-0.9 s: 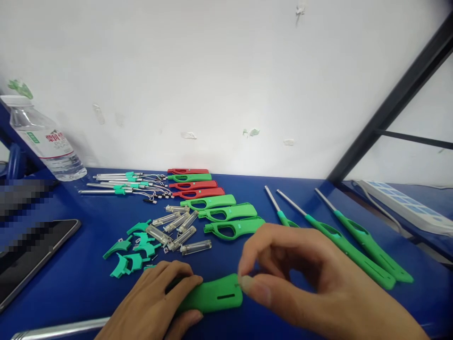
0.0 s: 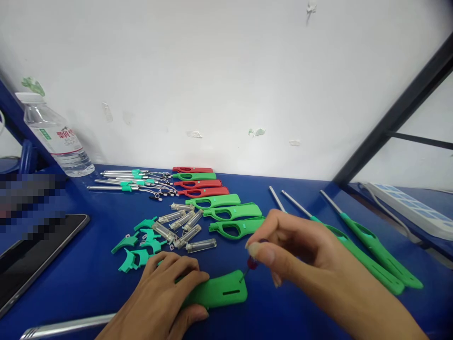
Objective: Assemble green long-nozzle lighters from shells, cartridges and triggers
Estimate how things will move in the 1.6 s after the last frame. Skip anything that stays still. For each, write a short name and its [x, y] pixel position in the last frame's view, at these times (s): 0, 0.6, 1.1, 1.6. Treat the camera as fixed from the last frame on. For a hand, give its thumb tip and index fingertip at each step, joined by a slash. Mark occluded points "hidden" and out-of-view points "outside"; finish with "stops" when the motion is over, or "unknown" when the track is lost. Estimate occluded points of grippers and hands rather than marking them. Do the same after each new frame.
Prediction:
right hand: [239, 238]/[249, 256] [245, 232]/[243, 268] [226, 270]/[247, 277] [247, 228]/[237, 260]

